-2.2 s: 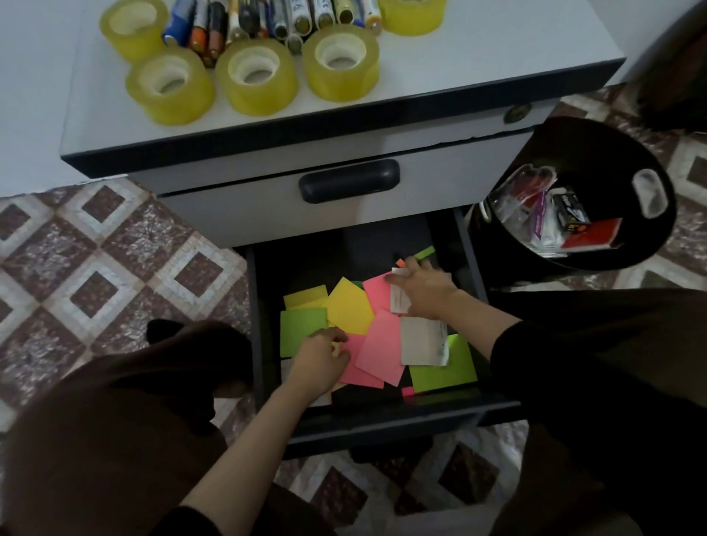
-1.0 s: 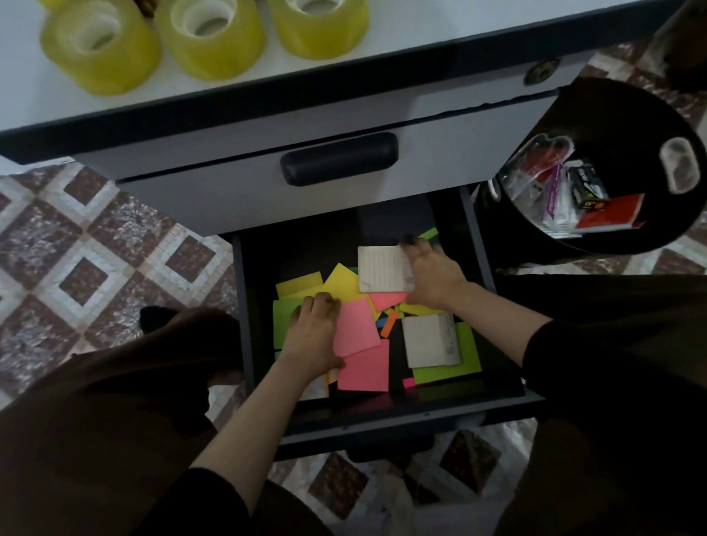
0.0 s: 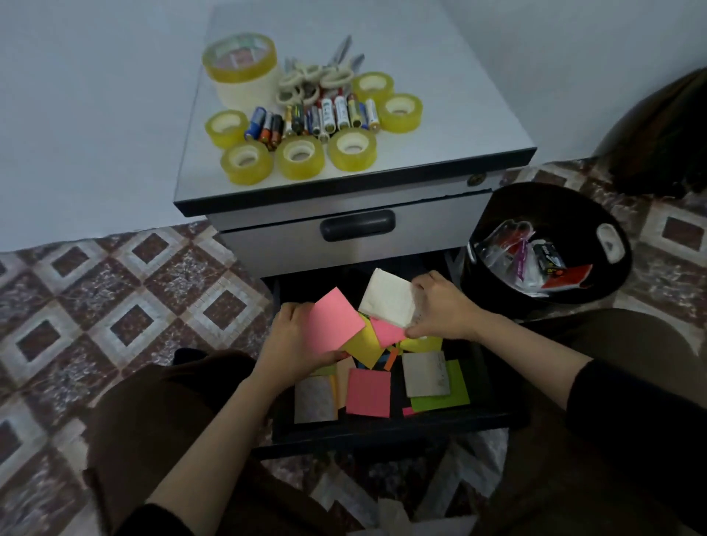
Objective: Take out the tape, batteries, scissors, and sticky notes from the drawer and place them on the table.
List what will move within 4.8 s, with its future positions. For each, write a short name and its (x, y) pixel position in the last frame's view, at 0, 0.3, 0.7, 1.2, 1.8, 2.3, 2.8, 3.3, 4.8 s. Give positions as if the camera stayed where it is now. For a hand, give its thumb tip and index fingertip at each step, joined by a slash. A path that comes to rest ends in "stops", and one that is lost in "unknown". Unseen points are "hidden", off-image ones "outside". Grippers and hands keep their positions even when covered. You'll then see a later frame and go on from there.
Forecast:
white lined notepad: (395, 300) (404, 270) (476, 128) (466, 138) (467, 130) (487, 153) stops
large pink sticky note pad: (326, 325) (307, 304) (340, 207) (359, 143) (399, 115) (473, 108) (479, 121) (480, 126) (473, 142)
left hand: (340, 352)/(314, 305) (329, 337)/(292, 272) (366, 252)/(324, 170) (382, 188)/(340, 107) (424, 160)/(381, 84) (484, 139)/(455, 86) (495, 148)/(455, 108) (486, 150)/(466, 97) (326, 358)/(320, 340)
right hand: (403, 336)/(412, 294) (415, 319)/(409, 253) (494, 176)/(495, 104) (505, 154)/(484, 94) (479, 132)/(479, 80) (541, 137)/(510, 122) (525, 128)/(509, 122) (526, 118)/(511, 123) (408, 333)/(403, 330)

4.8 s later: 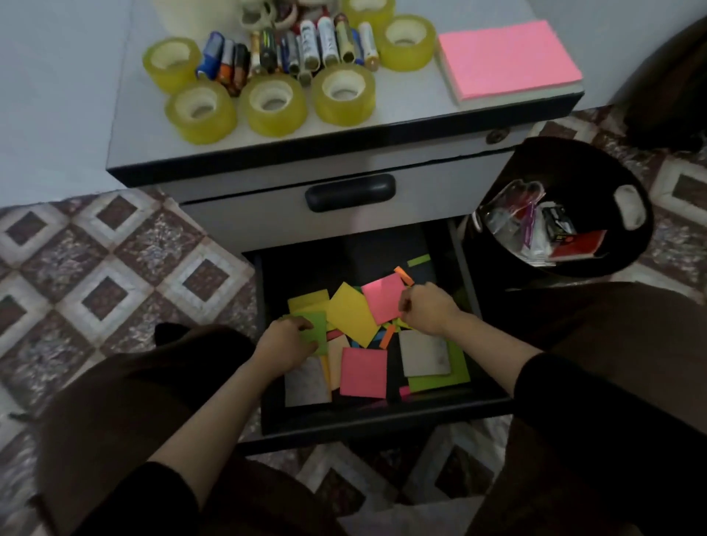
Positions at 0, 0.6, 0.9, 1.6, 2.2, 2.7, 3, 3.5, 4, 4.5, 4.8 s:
large yellow sticky note pad: (353, 314) (343, 322) (384, 322) (388, 300) (390, 298) (389, 297) (389, 300) (394, 280) (397, 288) stops
peach sticky note pad: (337, 357) (337, 357) (337, 357) (337, 357) (337, 357) (337, 357) (341, 361) (335, 331) (347, 322) (343, 333) (336, 321)
small green sticky note: (313, 332) (314, 330) (322, 328) (333, 323) stops
small creased yellow sticky note: (308, 303) (308, 303) (332, 304) (333, 296) stops
left hand: (316, 339)/(309, 319) (315, 326)/(292, 292) (316, 314)/(308, 281) (340, 349)/(349, 327) (332, 322)/(320, 281) (309, 351)/(305, 355) (324, 357)/(322, 355) (318, 307)/(338, 311) (340, 306)/(305, 292) (330, 335)/(353, 296) (330, 343)/(330, 294)
right hand: (406, 311)/(400, 307) (359, 317)/(327, 297) (380, 303)/(378, 306) (402, 320)/(391, 265) (395, 324)/(398, 278) (394, 324)/(399, 279) (391, 328)/(401, 282) (389, 307)/(409, 264) (390, 317)/(412, 277) stops

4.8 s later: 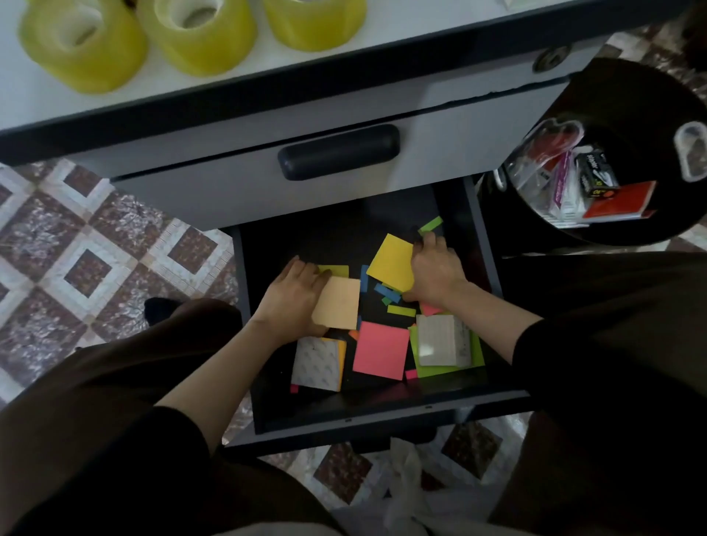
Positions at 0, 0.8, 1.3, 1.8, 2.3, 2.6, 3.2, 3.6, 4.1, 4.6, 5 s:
large yellow sticky note pad: (398, 264) (437, 266) outside outside outside outside outside outside outside hidden hidden
peach sticky note pad: (333, 303) (313, 295) (360, 43) outside outside outside outside outside outside outside outside
left hand: (327, 327)/(326, 270) (334, 331)/(294, 246) (411, 168)/outside outside outside outside outside outside outside (545, 180)/(532, 96) (332, 302)/(327, 266)
right hand: (395, 297)/(419, 248) (434, 310)/(433, 216) (697, 52)/outside outside outside outside outside outside outside (602, 109)/(629, 121) (431, 257)/(429, 269)

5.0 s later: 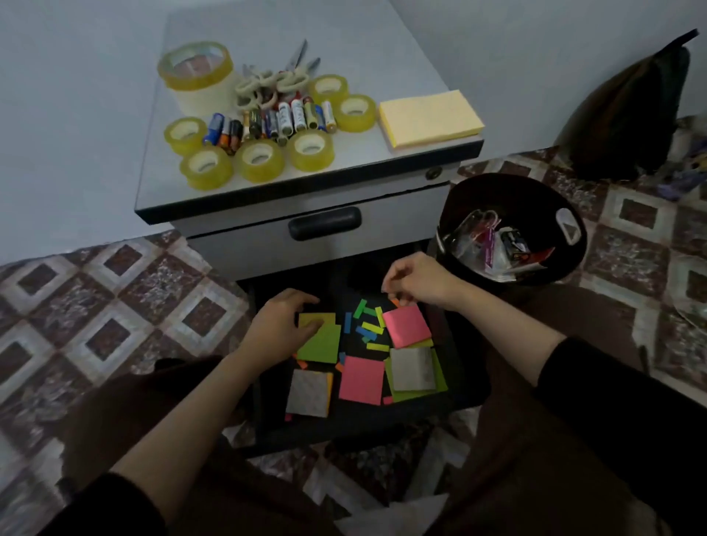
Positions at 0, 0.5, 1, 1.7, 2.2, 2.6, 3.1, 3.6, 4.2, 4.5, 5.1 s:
large lime green sticky note pad: (425, 387) (425, 387) (403, 385) (367, 348) (368, 374) (368, 374) (368, 374) (368, 374) (372, 377) (375, 378) (367, 332)
small pink pad with white backing: (309, 393) (309, 393) (309, 393) (309, 393) (309, 393) (309, 393) (309, 393) (309, 393) (309, 393) (305, 397) (310, 362)
small pink sticky note: (407, 326) (407, 326) (407, 326) (407, 326) (407, 326) (404, 337) (356, 306) stops
small green sticky note: (320, 344) (320, 344) (320, 344) (320, 344) (320, 344) (323, 346) (311, 353) (317, 321) (317, 346) stops
left hand: (321, 318)/(317, 296) (305, 332)/(303, 325) (296, 323)/(296, 319) (324, 323)/(324, 322) (334, 329)/(333, 328) (318, 336)/(317, 313) (299, 331)/(303, 327) (290, 302)/(301, 302) (323, 343)/(323, 342) (317, 382)/(323, 366) (315, 345)/(312, 336)
right hand: (386, 286)/(384, 291) (390, 350)/(385, 350) (390, 359)/(390, 357) (368, 322)/(369, 326) (381, 324)/(374, 329) (401, 319)/(392, 308) (386, 299)/(376, 292) (401, 317)/(396, 311) (361, 353)/(353, 346) (362, 371)/(357, 366) (379, 326)/(378, 318)

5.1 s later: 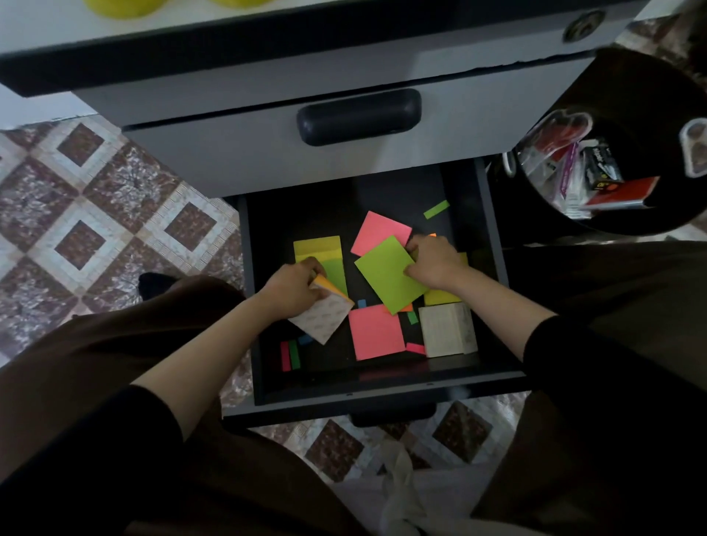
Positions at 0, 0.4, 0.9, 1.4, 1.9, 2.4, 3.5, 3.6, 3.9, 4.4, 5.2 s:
large lime green sticky note pad: (392, 274) (381, 271) (368, 281) (359, 281) (398, 246) (398, 236) (667, 12) outside outside outside outside
small pink pad with white backing: (321, 312) (327, 312) (322, 314) (322, 320) (343, 292) (347, 284) (406, 161) (435, 39) outside outside outside
left hand: (327, 287)/(322, 273) (333, 290)/(321, 275) (328, 292)/(322, 281) (311, 299)/(319, 287) (331, 321)/(333, 292) (340, 305)/(336, 243) (394, 260)/(355, 72) (424, 188)/outside outside outside outside
right hand: (410, 269)/(408, 256) (368, 298)/(395, 225) (375, 274)/(398, 268) (346, 293)/(375, 226) (376, 242)/(405, 229) (380, 228)/(404, 229) (656, 132)/outside outside outside outside outside

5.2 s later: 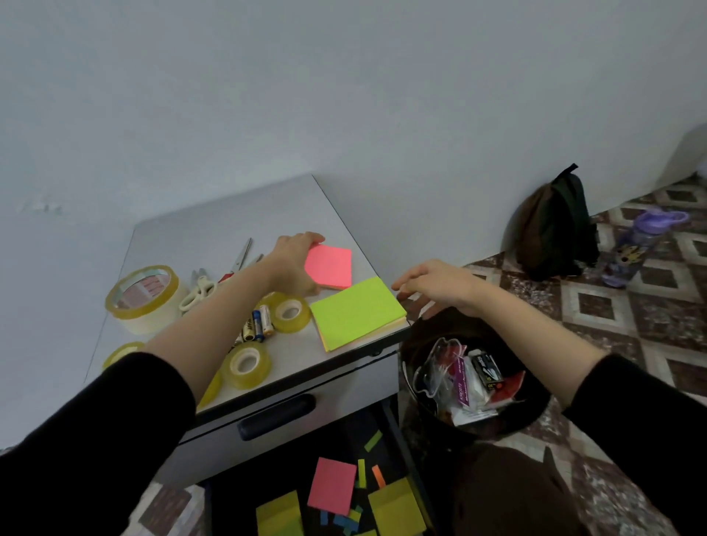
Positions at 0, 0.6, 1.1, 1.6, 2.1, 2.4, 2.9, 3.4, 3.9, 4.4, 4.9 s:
small pink pad with white backing: (328, 266) (341, 267) (347, 270) (340, 274) (340, 274) (340, 274) (340, 274) hidden hidden hidden hidden
small green sticky note: outside outside outside outside outside outside outside outside (304, 533) (305, 527) (304, 523)
small yellow sticky note: (397, 509) (397, 509) (397, 509) (397, 509) (397, 509) (397, 509) (397, 509) (381, 507) (380, 505) (379, 505) (354, 516)
left hand: (320, 289)/(320, 237) (362, 282)/(321, 271) (340, 284)/(352, 259) (327, 269)/(339, 237) (310, 342)/(314, 337) (283, 502)/(289, 495) outside outside outside/(267, 529) outside/(274, 510) outside/(267, 520)
right hand: (403, 288)/(390, 290) (399, 293)/(384, 298) (376, 299)/(385, 302) (378, 296)/(389, 283) (349, 347)/(356, 359) (329, 455)/(330, 475) (375, 513)/(387, 497) (376, 519)/(399, 488) (377, 522)/(398, 482) (375, 524)/(384, 490) outside/(346, 487)

